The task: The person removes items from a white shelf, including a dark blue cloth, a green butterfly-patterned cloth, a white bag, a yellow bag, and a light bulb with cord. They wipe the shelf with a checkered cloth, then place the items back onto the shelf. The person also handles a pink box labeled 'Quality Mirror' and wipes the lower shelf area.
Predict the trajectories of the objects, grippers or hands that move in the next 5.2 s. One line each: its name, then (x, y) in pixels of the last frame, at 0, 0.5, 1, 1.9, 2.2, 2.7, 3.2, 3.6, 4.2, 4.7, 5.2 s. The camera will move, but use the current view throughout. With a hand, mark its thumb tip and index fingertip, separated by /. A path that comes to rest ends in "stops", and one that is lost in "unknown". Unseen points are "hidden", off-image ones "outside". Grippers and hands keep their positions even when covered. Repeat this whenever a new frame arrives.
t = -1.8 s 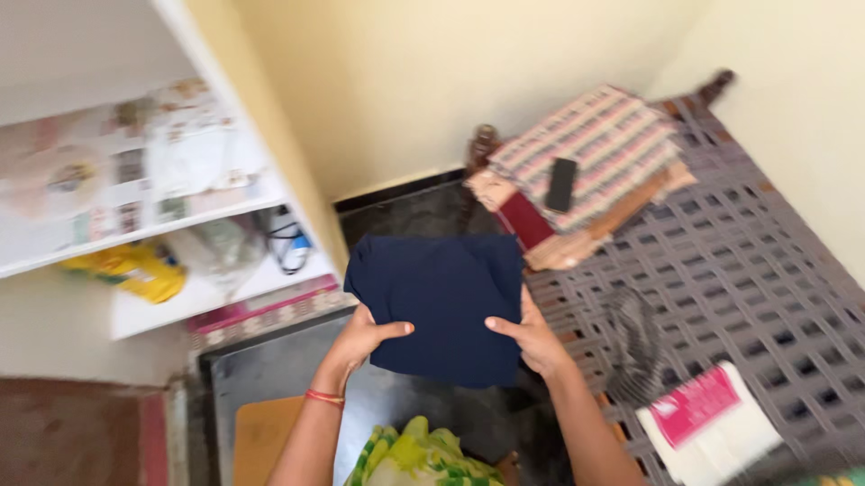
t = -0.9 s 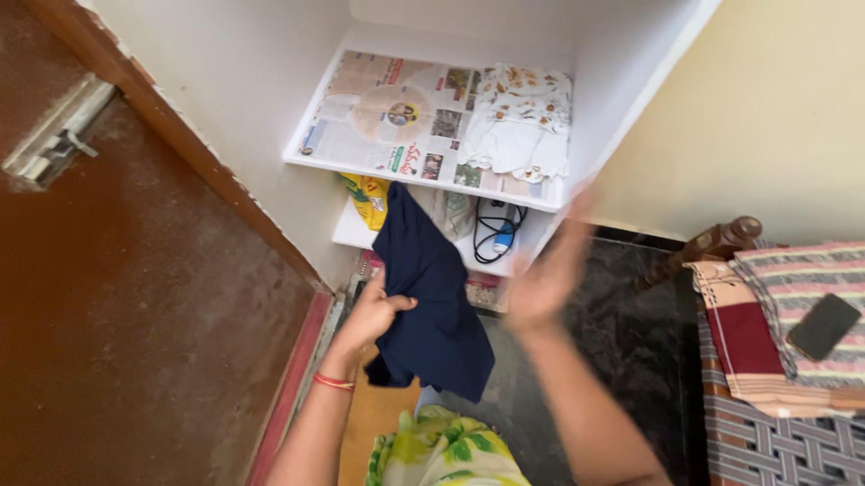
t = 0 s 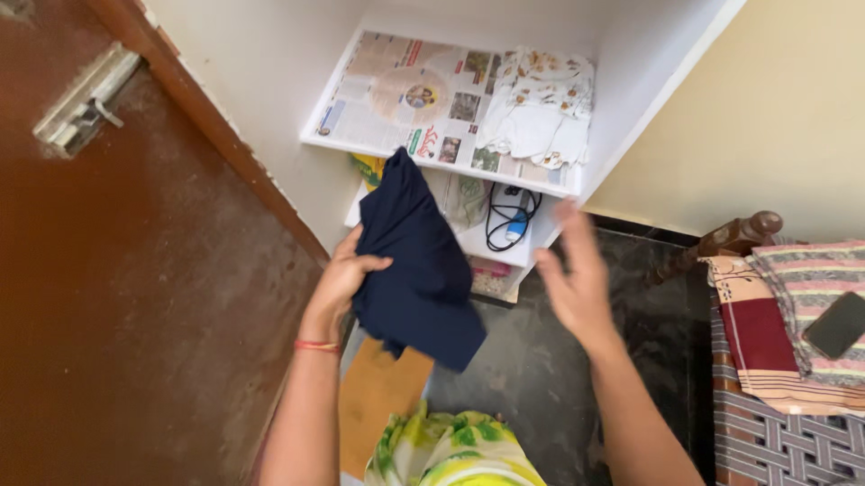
dark blue cloth: (412, 267) (428, 255) (473, 307) (515, 322) (513, 319) (506, 321) (462, 271) (445, 253) (451, 279) (481, 325) (473, 276)
left hand: (385, 266)/(383, 223) (416, 239)/(401, 201) (503, 264)/(470, 222) (480, 309)/(478, 290) (421, 297)/(422, 282) (445, 296)/(450, 291) (480, 273)/(481, 272) (429, 237)/(440, 234) (436, 287)/(439, 270) (392, 289)/(445, 287) (433, 283)/(410, 255)
right hand: (543, 258)/(563, 219) (472, 317)/(495, 263) (499, 297)/(504, 280) (570, 296)/(577, 295) (629, 300)/(622, 292) (584, 294)/(590, 285) (460, 319)/(471, 280) (536, 285)/(530, 282) (495, 277)/(485, 274) (535, 320)/(535, 297) (518, 289)/(529, 251)

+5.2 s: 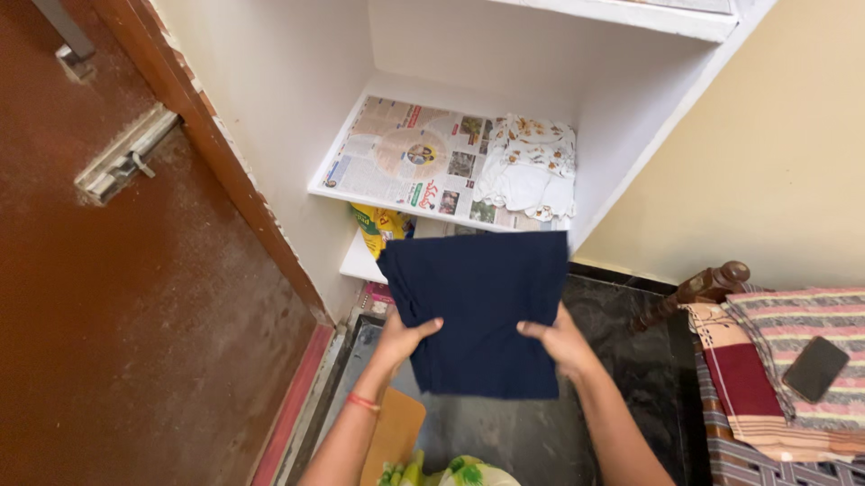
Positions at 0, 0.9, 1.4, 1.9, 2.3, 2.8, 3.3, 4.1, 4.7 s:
dark blue cloth: (480, 313) (502, 139) (508, 144) (504, 157) (516, 140) (516, 140) (516, 140) hidden hidden
left hand: (439, 320)/(415, 293) (469, 171)/(444, 136) (497, 158)/(477, 130) (500, 174)/(492, 158) (488, 214)/(486, 197) (510, 301)/(512, 278) (622, 409)/(629, 386) outside outside
right hand: (522, 325)/(531, 288) (532, 161)/(551, 137) (522, 145)/(547, 122) (515, 165)/(532, 156) (503, 197)/(514, 187) (534, 290)/(546, 281) (639, 424)/(656, 414) outside outside

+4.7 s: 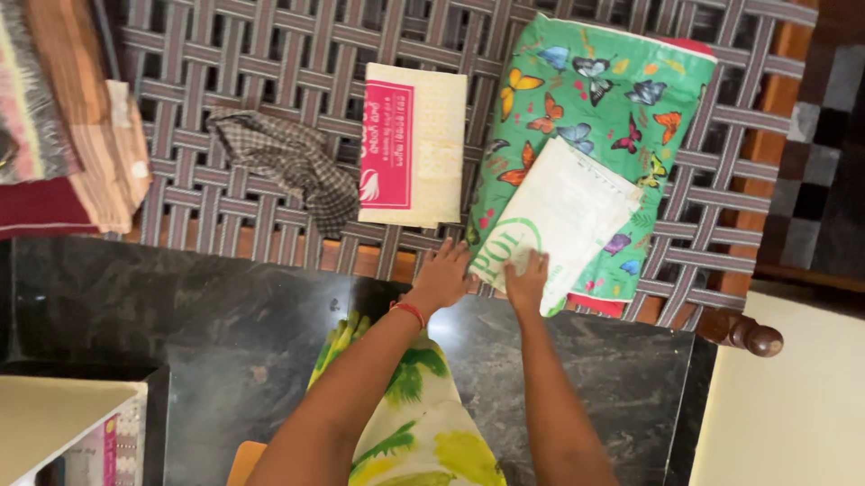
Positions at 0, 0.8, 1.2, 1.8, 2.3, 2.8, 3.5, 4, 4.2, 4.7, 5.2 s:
folded white sack with green print: (560, 223) (527, 239) (441, 239) (390, 172) (390, 172) (390, 172) (390, 172) (390, 172) (390, 172) (390, 172) hidden
green butterfly-patterned cloth bag: (601, 149) (601, 149) (601, 149) (601, 149) (551, 185) (548, 190) (543, 212) (512, 343) (413, 400) hidden hidden
left hand: (474, 277)/(467, 251) (470, 269)/(469, 252) (388, 265)/(382, 249) (449, 246)/(438, 226) (470, 251)/(454, 228) (483, 237)/(462, 217) (481, 248)/(463, 226) (430, 351)/(418, 316) (334, 422)/(320, 371) outside outside
right hand: (505, 262)/(534, 246) (529, 276)/(545, 270) (479, 302)/(504, 262) (485, 267)/(497, 252) (570, 243)/(603, 235) (573, 232)/(615, 220) (562, 261)/(563, 257) (568, 354)/(569, 349) (528, 375)/(531, 354) outside outside

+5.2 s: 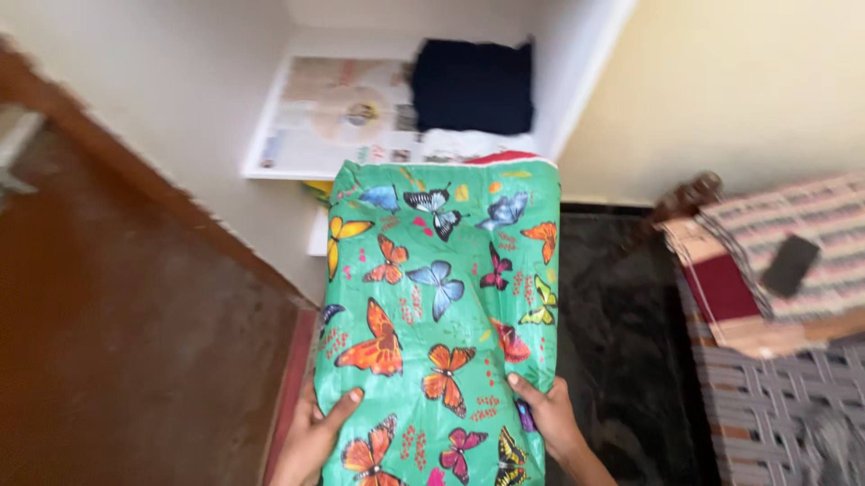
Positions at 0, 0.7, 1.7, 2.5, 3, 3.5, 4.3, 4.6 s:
green butterfly-patterned cloth bag: (439, 337) (279, 113) (306, 72) (310, 85) (303, 79) (313, 76) (334, 118) (334, 118)
left hand: (356, 393)/(342, 366) (243, 156)/(224, 147) (314, 101)/(293, 88) (310, 111)/(289, 96) (322, 119)/(302, 103) (329, 142)/(315, 127) (391, 255)/(386, 253) (414, 286)/(405, 283)
right hand: (512, 377)/(504, 375) (377, 150)/(381, 152) (367, 88)/(385, 80) (371, 99)/(394, 75) (337, 113)/(355, 88) (357, 126)/(370, 105) (418, 252)/(423, 237) (444, 282)/(447, 271)

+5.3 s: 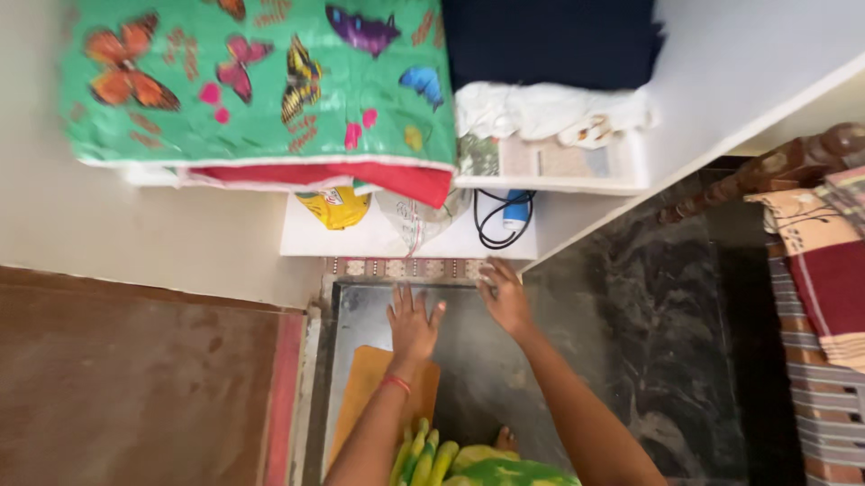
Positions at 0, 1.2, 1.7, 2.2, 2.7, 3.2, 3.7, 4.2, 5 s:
white bag with pink handles: (419, 219) (440, 134) (446, 139) (460, 184) (471, 237) (470, 234) (479, 316) (597, 418) (589, 333)
left hand: (443, 306)/(423, 292) (425, 228)/(401, 206) (426, 238)/(401, 210) (390, 241)/(379, 216) (401, 212)/(385, 180) (426, 230)/(406, 187) (393, 312)/(400, 258) (513, 390)/(505, 395) (556, 291)/(551, 293)
right hand: (481, 286)/(482, 274) (423, 214)/(457, 201) (445, 208)/(458, 197) (467, 268)/(478, 283) (488, 305)/(553, 266) (520, 271)/(520, 252) (582, 398)/(600, 391) outside (619, 391)/(618, 387)

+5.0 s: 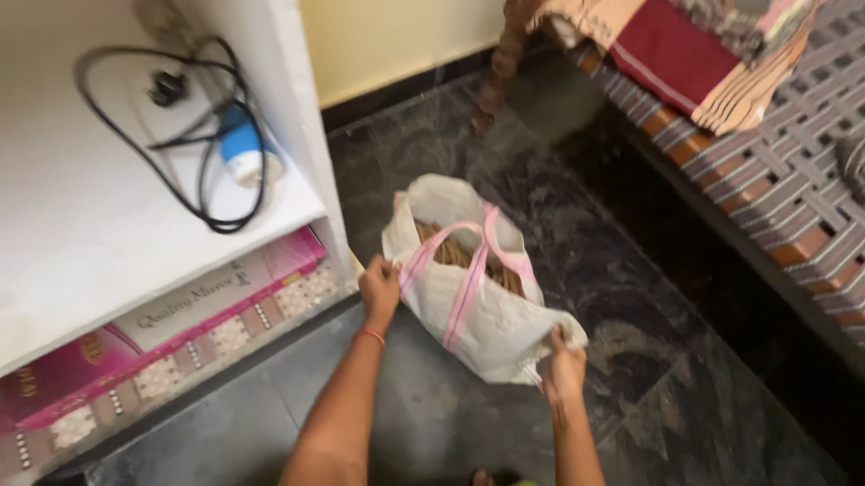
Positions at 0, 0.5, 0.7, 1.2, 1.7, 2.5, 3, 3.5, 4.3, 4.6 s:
white bag with pink handles: (473, 283) (479, 266) (447, 218) (407, 186) stops
yellow bag with red handles: hidden hidden hidden hidden hidden hidden hidden hidden (460, 435) (537, 343)
left hand: (399, 261)/(397, 268) (451, 305)/(435, 310) (425, 254)/(407, 251) (377, 275)/(367, 253) outside outside outside outside outside/(349, 474) (457, 354)/(466, 331)
right hand: (559, 327)/(556, 324) (515, 341)/(552, 342) (484, 286)/(518, 291) (404, 252)/(405, 247) outside/(0, 323) outside outside (16, 347)/(17, 306) (555, 395)/(553, 378) (568, 356)/(569, 344)

